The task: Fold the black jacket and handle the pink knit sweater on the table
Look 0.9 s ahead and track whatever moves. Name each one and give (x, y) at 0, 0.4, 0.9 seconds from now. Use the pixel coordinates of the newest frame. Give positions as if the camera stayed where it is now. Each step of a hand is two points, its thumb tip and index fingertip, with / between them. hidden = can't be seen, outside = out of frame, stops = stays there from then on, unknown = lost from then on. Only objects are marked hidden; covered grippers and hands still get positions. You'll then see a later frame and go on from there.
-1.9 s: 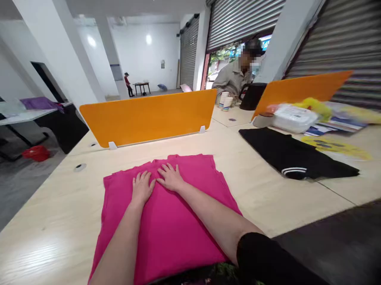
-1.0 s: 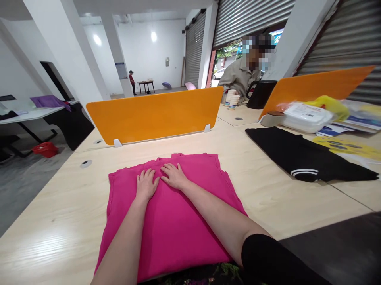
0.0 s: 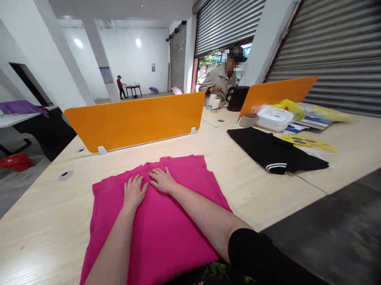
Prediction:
right hand: (150, 181)/(148, 175) (150, 180)/(148, 175) (158, 175)/(152, 171)

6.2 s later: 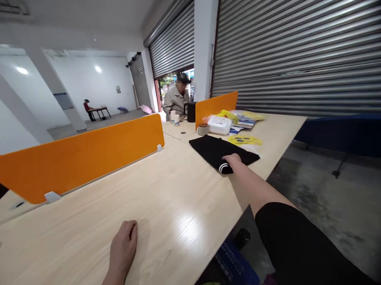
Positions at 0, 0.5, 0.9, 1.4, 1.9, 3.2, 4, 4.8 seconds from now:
black jacket with white stripes: hidden (174, 212) (154, 230) (155, 233) (144, 251) (144, 242) (147, 246) (142, 249)
left hand: (135, 226)/(136, 226) (133, 229)/(132, 226) (84, 242)/(99, 232) (113, 251)/(106, 234) (43, 241)/(48, 242) (105, 252)/(97, 242) outside outside

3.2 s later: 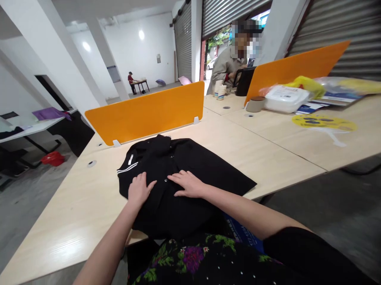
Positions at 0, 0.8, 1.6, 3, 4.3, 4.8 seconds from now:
black jacket with white stripes: (176, 182) (178, 184) (174, 185) (172, 184) (172, 185) (166, 186)
left hand: (150, 179)/(145, 173) (126, 201)/(120, 196) (115, 210)/(107, 201) (146, 209)/(145, 208) (114, 152)/(107, 150) (124, 198)/(119, 202)
right hand: (174, 196)/(167, 179) (168, 192)/(169, 190) (163, 169)/(155, 165) (199, 159)/(196, 158) (201, 163)/(197, 161) (197, 164)/(193, 163)

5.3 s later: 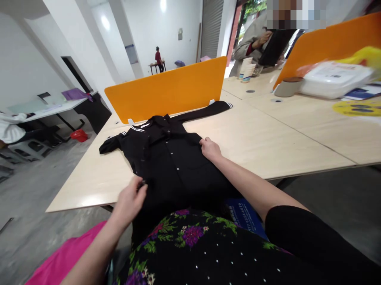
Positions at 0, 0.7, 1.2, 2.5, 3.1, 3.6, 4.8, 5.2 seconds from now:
left hand: (147, 189)/(146, 186) (161, 212)/(157, 206) (159, 210)/(158, 213) (131, 160)/(130, 155) (135, 170)/(133, 173) (133, 183)/(134, 177) (143, 145)/(141, 140) (146, 142)/(144, 138)
right hand: (203, 144)/(200, 144) (203, 146)/(199, 146) (173, 190)/(178, 187) (183, 191)/(174, 187) (197, 190)/(192, 191) (202, 159)/(206, 155) (189, 129)/(188, 125) (180, 128)/(185, 130)

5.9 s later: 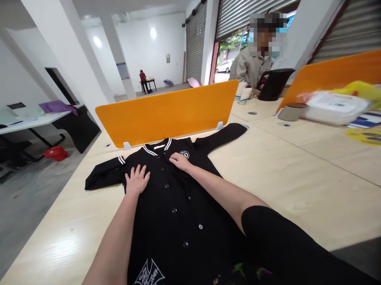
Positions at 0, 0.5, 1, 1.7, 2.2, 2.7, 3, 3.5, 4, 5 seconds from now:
black jacket with white stripes: (182, 207) (179, 211) (179, 213) (174, 215) (178, 215) (177, 211) stops
left hand: (149, 174)/(145, 166) (145, 168)/(142, 164) (186, 187)/(183, 192) (168, 193)/(167, 187) (175, 176)/(175, 170) (166, 162)/(167, 157) (165, 161)/(163, 154) stops
right hand: (170, 160)/(169, 162) (169, 162)/(164, 157) (195, 163)/(195, 158) (193, 164)/(193, 160) (184, 166)/(184, 158) (187, 165)/(186, 161) (193, 158)/(191, 154) (217, 152)/(218, 156) (214, 154)/(211, 150) (188, 162)/(187, 156)

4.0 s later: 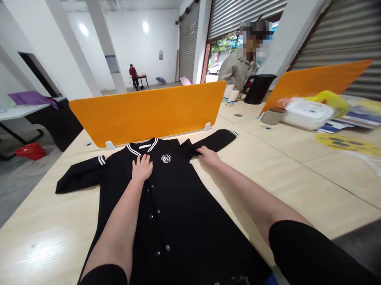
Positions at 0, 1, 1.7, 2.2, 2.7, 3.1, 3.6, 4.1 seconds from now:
black jacket with white stripes: (166, 215) (164, 215) (162, 222) (162, 222) (161, 210) (164, 214) (160, 212) (157, 209)
left hand: (151, 162)/(149, 155) (153, 163)/(146, 156) (150, 259)/(146, 231) (142, 231)/(140, 210) (166, 175)/(160, 166) (166, 177)/(160, 166) (165, 177)/(156, 173) (130, 167)/(131, 167)
right hand: (200, 155)/(197, 151) (173, 164)/(173, 157) (171, 222)/(168, 198) (220, 172)/(217, 168) (241, 148)/(244, 151) (195, 118)/(195, 120) (162, 162)/(159, 160) (156, 167)/(155, 161)

